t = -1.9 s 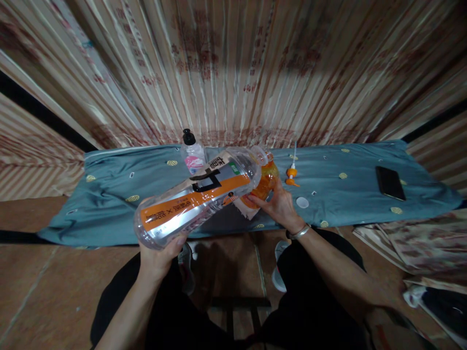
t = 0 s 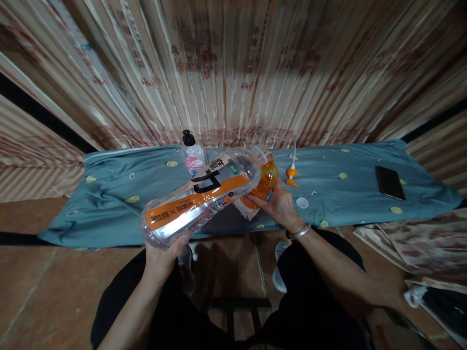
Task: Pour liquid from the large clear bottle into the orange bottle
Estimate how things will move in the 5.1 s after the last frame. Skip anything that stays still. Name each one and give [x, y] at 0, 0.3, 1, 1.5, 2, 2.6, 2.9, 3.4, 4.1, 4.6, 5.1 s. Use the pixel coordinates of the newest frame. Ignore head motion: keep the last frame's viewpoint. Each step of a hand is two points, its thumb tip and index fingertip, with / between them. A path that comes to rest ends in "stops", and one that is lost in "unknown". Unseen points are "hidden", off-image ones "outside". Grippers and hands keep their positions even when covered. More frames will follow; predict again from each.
left hand: [190, 230]/[170, 200] [189, 231]/[188, 225] [188, 226]/[188, 212] [183, 225]/[184, 204] unknown

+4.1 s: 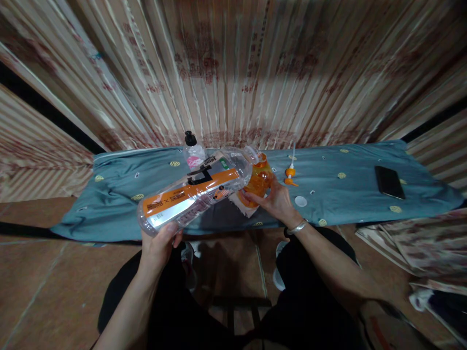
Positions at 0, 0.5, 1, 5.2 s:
left hand: [180, 218]/[180, 205] [182, 220]/[179, 203] [185, 229]/[179, 201] [192, 227]/[157, 190]

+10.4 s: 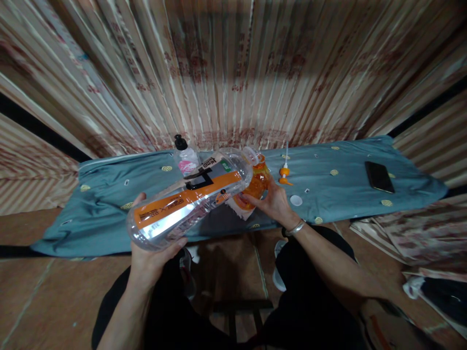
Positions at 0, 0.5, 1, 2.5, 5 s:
right hand: [241, 196]/[253, 176] [241, 196]/[253, 176] [241, 196]/[253, 176] [241, 196]/[254, 176] [265, 183]/[253, 177]

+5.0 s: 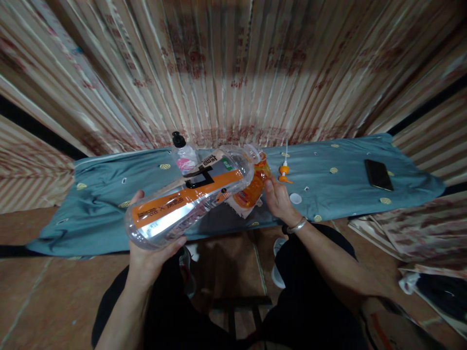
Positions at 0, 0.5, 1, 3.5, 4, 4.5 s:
right hand: [265, 181]/[253, 175] [260, 184]/[253, 174] [242, 197]/[254, 173] [237, 193]/[249, 172] stops

